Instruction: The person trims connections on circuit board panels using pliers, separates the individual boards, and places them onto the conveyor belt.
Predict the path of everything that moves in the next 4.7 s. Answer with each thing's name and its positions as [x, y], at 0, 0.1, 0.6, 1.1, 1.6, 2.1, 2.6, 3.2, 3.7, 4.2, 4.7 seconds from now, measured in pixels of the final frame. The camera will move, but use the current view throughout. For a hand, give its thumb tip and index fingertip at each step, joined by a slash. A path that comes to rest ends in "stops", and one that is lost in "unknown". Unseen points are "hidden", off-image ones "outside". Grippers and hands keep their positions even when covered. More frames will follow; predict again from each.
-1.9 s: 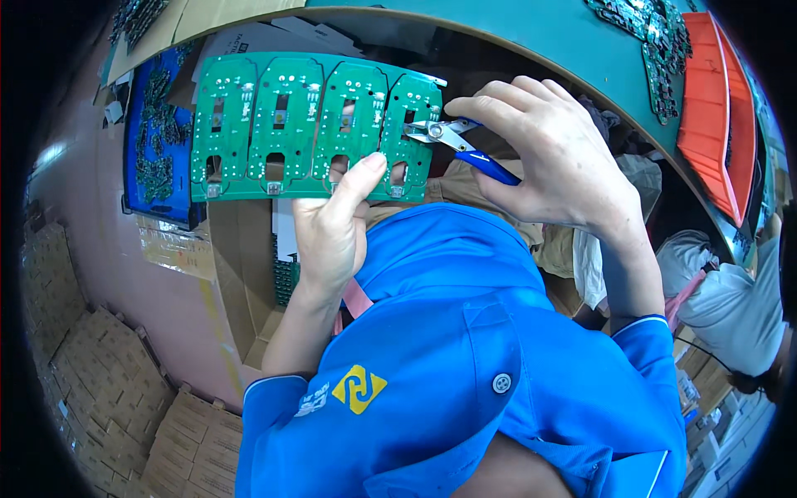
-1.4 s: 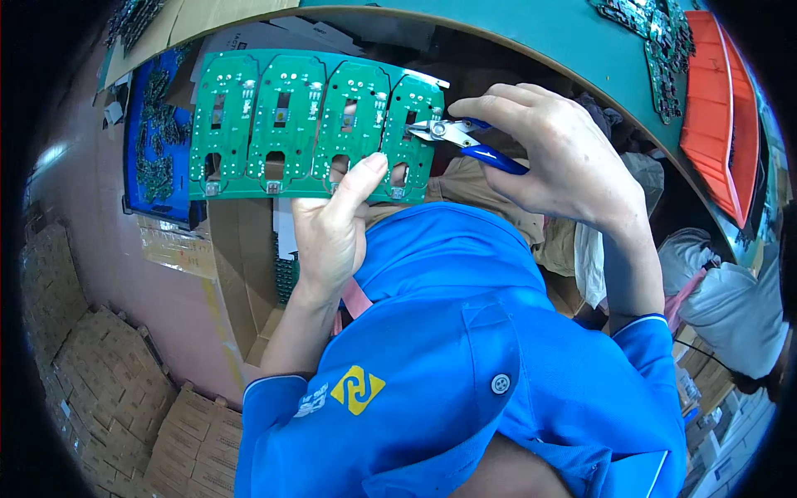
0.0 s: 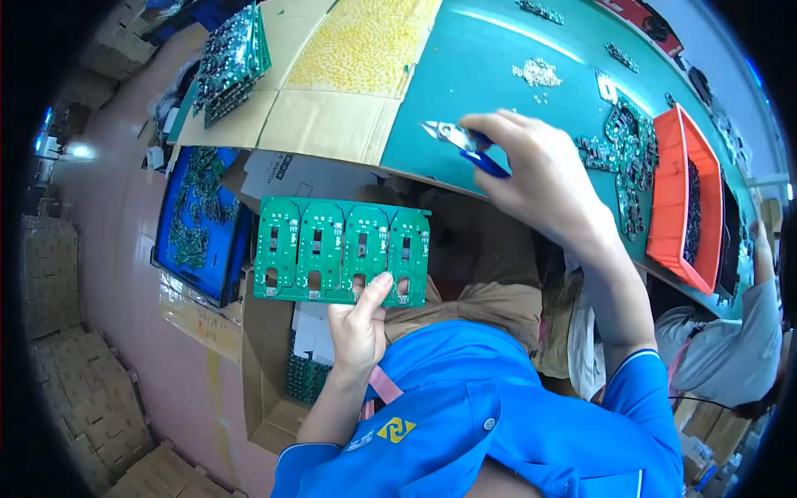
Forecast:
green circuit board panel: [342, 251] [340, 252] [334, 242] [328, 242] [349, 248] [353, 251] [358, 248] [354, 238] [341, 235] [329, 236] [329, 233]
blue-handled cutting pliers: [470, 144] [451, 118] [419, 93] [450, 135] [435, 269] [425, 274] [430, 270] [425, 258] [435, 156] [426, 90] [429, 85]
left hand: [386, 279]/[373, 248] [381, 280]/[367, 249] [379, 275]/[355, 237] [370, 267]/[347, 230] [377, 274]/[366, 236] [389, 287]/[377, 251] [392, 285]/[381, 251] [390, 274]/[377, 236] [377, 268]/[359, 231] [364, 268]/[341, 232] [362, 263]/[341, 230]
right hand: [483, 163]/[473, 129] [465, 134]/[458, 107] [442, 103]/[441, 94] [445, 99]/[393, 138] [460, 302]/[440, 247] [450, 296]/[425, 245] [455, 292]/[432, 246] [451, 277]/[429, 236] [457, 180]/[438, 137] [452, 103]/[442, 87] [457, 100]/[431, 72]

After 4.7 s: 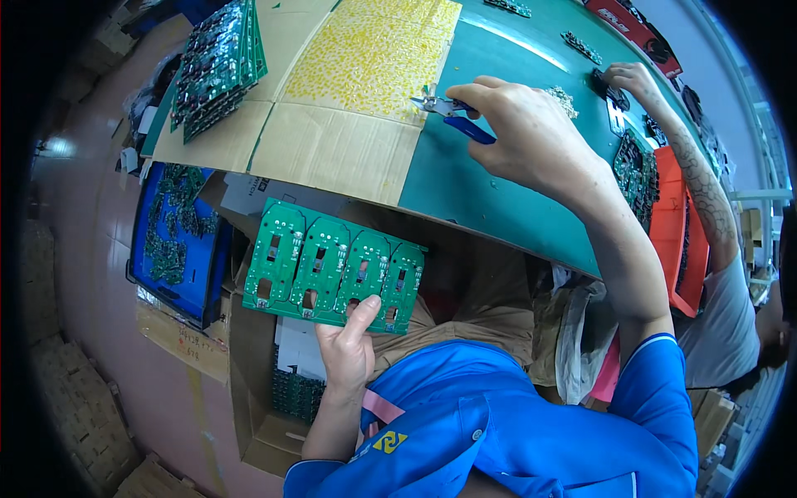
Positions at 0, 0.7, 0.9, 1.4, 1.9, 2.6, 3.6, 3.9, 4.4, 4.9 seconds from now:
green circuit board panel: [336, 268] [337, 265] [334, 267] [358, 271] [375, 289] [375, 285] [385, 279] stops
blue-handled cutting pliers: [455, 113] [450, 117] [461, 107] [480, 302] [438, 304] [427, 298] [436, 291] stops
left hand: [373, 301]/[348, 264] [374, 299]/[350, 260] [370, 302]/[346, 263] [382, 302]/[369, 258] [411, 323]/[382, 270] [413, 318]/[397, 277] [422, 315]/[409, 275] [421, 317]/[405, 278] [424, 316]/[399, 267] [425, 313]/[407, 272]
right hand: [483, 133]/[457, 97] [485, 130]/[459, 104] [499, 129]/[484, 104] [505, 297]/[441, 310] [454, 334]/[443, 277] [450, 326]/[436, 273] [459, 310]/[445, 266] [459, 311]/[445, 273] [462, 308]/[446, 265] [463, 309]/[449, 264]

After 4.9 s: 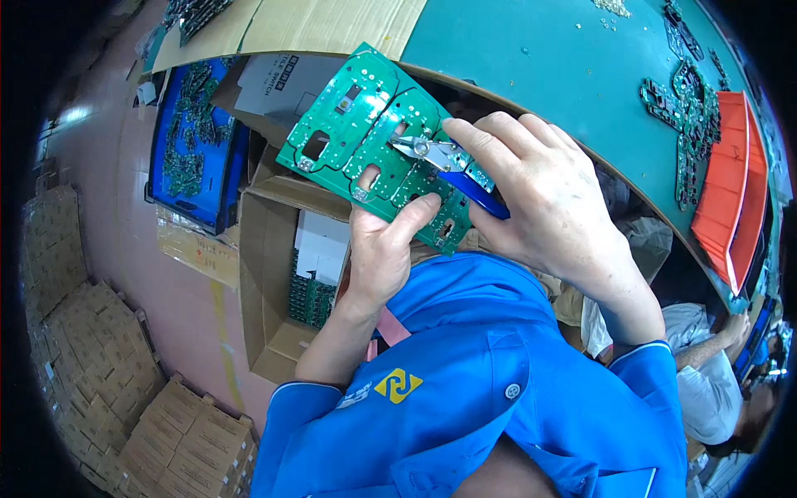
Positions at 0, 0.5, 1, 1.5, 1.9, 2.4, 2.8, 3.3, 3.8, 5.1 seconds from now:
green circuit board panel: [391, 149] [393, 150] [398, 148] [367, 129] [359, 138] [366, 137] [365, 135] [351, 133] [349, 132] [354, 127]
blue-handled cutting pliers: [452, 166] [455, 165] [490, 136] [439, 89] [414, 135] [423, 140] [467, 77] outside outside [478, 92]
left hand: [434, 196]/[417, 147] [434, 197]/[420, 150] [432, 205]/[402, 136] [385, 158]/[370, 107] [384, 168]/[364, 120] [394, 171]/[373, 123] [387, 172]/[365, 125] [366, 168]/[347, 128] [364, 169]/[348, 129] [339, 158]/[338, 117]
right hand: [481, 195]/[463, 131] [487, 194]/[465, 135] [507, 170]/[492, 89] [479, 122]/[428, 42] [451, 166]/[419, 97] [458, 174]/[428, 110] [496, 124]/[473, 51] outside outside [506, 143]/[472, 61]

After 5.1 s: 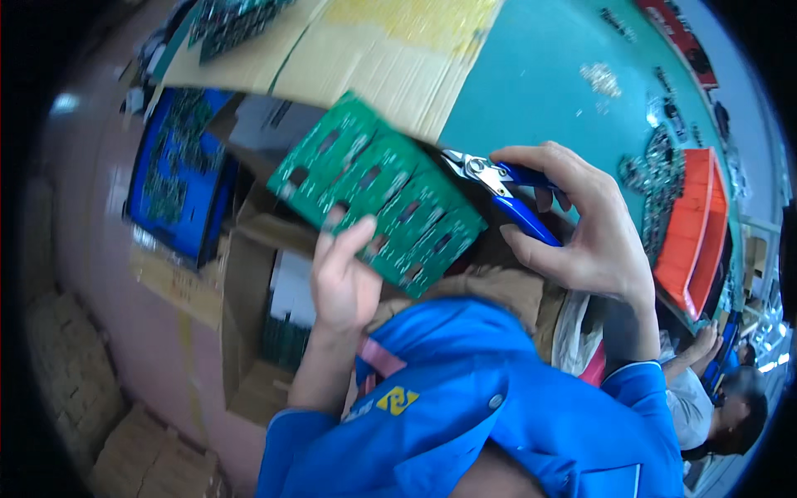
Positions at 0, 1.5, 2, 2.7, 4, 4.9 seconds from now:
green circuit board panel: [376, 194] [388, 219] [388, 218] [391, 214] [400, 222] [400, 226]
blue-handled cutting pliers: [504, 187] [431, 200] [425, 199] [435, 194] [505, 5] outside
left hand: [363, 224]/[359, 180] [392, 248]/[369, 200] [390, 243]/[372, 197] [393, 239]/[372, 192] [386, 223]/[380, 195] [386, 226]/[376, 194]
right hand: [521, 230]/[502, 159] [448, 238]/[432, 176] [441, 234]/[436, 172] [452, 232]/[442, 169] [522, 22]/outside [509, 8]/outside

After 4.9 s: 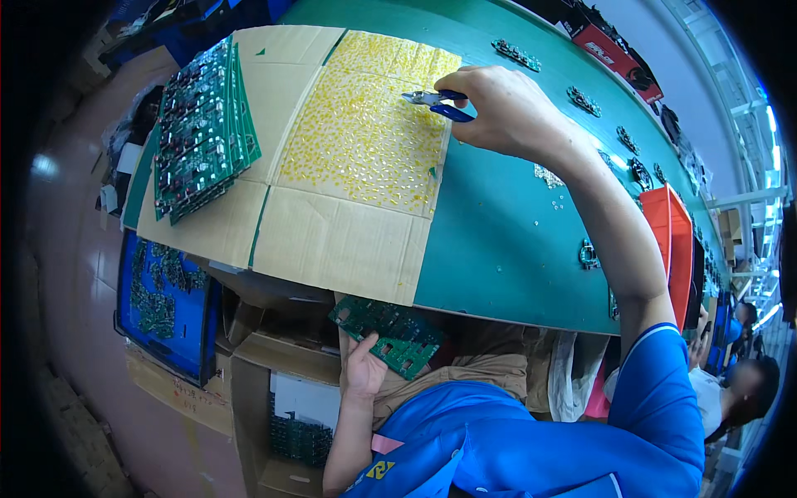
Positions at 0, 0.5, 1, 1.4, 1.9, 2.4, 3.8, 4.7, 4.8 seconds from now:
green circuit board panel: [387, 335] [387, 334] [388, 328] [371, 344] [433, 385] [461, 389] [403, 370] [435, 380] [439, 382]
blue-handled cutting pliers: [440, 102] [433, 103] [529, 153] [516, 340] [499, 369] [527, 355] [486, 375] [481, 368] [483, 367]
left hand: [375, 338]/[360, 307] [374, 337]/[361, 308] [373, 334]/[363, 306] [337, 360]/[346, 324] [406, 408]/[402, 362] [389, 425]/[358, 405] [364, 377]/[386, 362] [403, 378]/[425, 368] [406, 378]/[430, 366]
right hand: [465, 115]/[454, 101] [459, 119]/[446, 97] [534, 207]/[515, 136] [500, 364]/[500, 313] [492, 394]/[472, 358] [524, 383]/[498, 346] [487, 391]/[459, 358] [479, 383]/[457, 363] [483, 382]/[459, 364]

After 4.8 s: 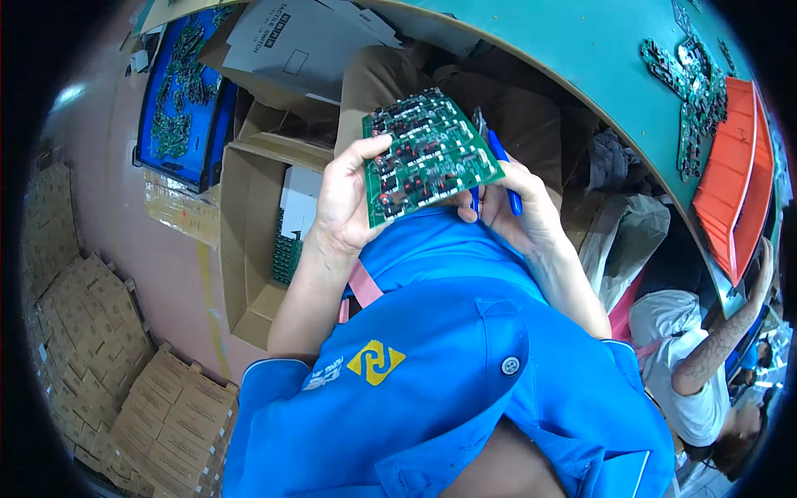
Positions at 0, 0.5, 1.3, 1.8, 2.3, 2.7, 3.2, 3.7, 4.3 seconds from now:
green circuit board panel: [426, 153] [444, 167] [447, 147] [403, 150] [358, 132] [360, 120] [391, 129] [402, 127] [409, 138]
blue-handled cutting pliers: [492, 149] [518, 151] [502, 144] [469, 112] [495, 128] [502, 152] [505, 140] [507, 157] [507, 194]
left hand: [381, 136]/[418, 128] [388, 169]/[432, 145] [469, 171]/[478, 145] [405, 173]/[407, 124] [366, 166]/[363, 116] [359, 142]/[356, 100] [404, 168]/[407, 108] [411, 152]/[409, 112] [424, 164]/[422, 123]
right hand: [486, 165]/[462, 143] [524, 150]/[480, 137] [501, 148]/[475, 136] [458, 147]/[420, 106] [476, 172]/[481, 106] [500, 204]/[476, 129] [507, 191]/[467, 118] [501, 201]/[483, 136] [513, 234]/[494, 187]

